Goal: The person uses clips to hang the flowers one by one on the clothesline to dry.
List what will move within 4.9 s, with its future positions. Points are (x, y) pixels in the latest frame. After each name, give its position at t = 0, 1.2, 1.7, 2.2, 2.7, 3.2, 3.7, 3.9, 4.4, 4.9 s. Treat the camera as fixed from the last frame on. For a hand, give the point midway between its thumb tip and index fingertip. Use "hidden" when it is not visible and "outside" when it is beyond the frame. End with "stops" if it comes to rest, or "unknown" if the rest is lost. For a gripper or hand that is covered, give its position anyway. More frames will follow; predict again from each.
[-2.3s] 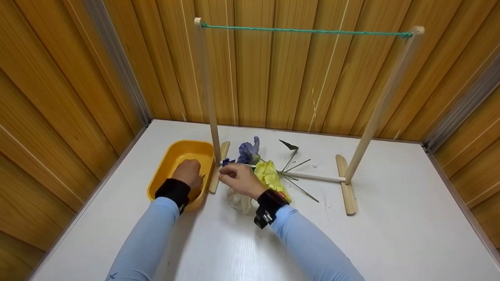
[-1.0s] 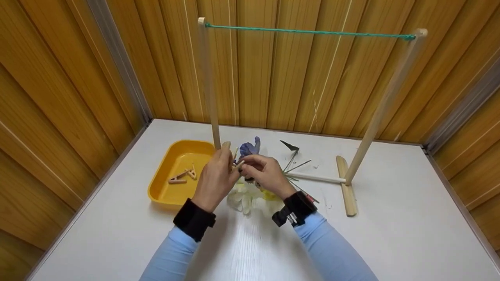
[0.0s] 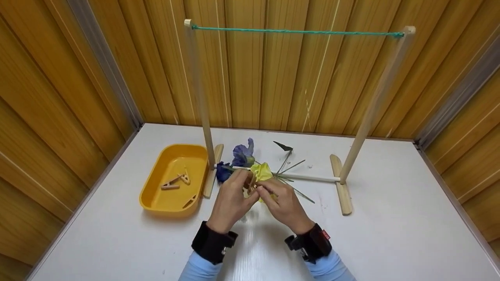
yellow artificial flower with stem and leaf: (263, 173) (263, 173) (263, 173) (263, 173) (259, 179) (258, 176) (261, 168) (266, 164) (274, 160) (286, 165)
beige clothespin with hook: (252, 184) (247, 180) (246, 178) (245, 177) (245, 179) (244, 179) stops
left hand: (262, 187) (255, 185) (251, 185) stops
right hand: (262, 189) (276, 180) (286, 170) (284, 175) (279, 177) (277, 175) (282, 169) (283, 164) (294, 152) (301, 149)

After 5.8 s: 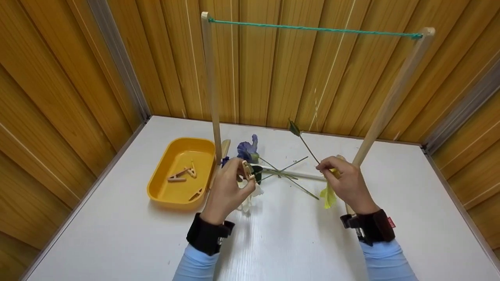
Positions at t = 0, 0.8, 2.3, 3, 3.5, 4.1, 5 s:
yellow artificial flower with stem and leaf: (326, 178) (323, 205) (335, 211) (338, 214) (340, 214) (344, 212) (315, 202)
left hand: (254, 178) (253, 177) (254, 178) (255, 178) (255, 176) (253, 170) (254, 167)
right hand: (325, 172) (317, 208) (309, 218) (301, 221) (303, 221) (309, 212) (308, 192)

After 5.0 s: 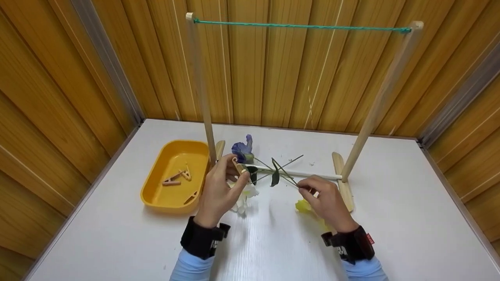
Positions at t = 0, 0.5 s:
right hand: (303, 191) (299, 180)

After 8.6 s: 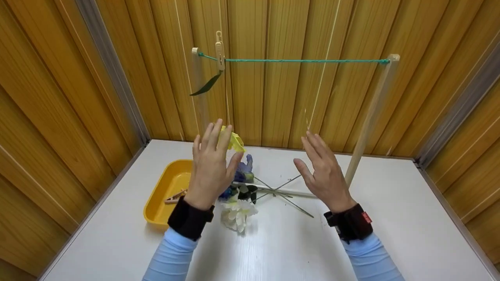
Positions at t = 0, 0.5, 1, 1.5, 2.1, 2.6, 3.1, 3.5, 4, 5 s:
left hand: (239, 141) (255, 181) (260, 197) (253, 195) (232, 193) (222, 191) (209, 192) (200, 191) (194, 194) (194, 197)
right hand: (303, 151) (305, 184) (298, 196) (278, 202) (251, 198) (240, 192) (231, 188) (224, 187) (218, 188) (211, 195)

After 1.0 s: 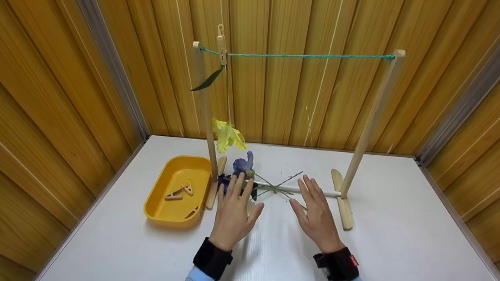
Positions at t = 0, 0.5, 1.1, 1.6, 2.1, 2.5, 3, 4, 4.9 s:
left hand: (261, 194) (253, 191) (233, 189) (222, 187) (209, 188) (200, 187) (194, 190) stops
right hand: (299, 193) (279, 199) (252, 194) (241, 188) (232, 184) (224, 183) (218, 184) (212, 192) (222, 188)

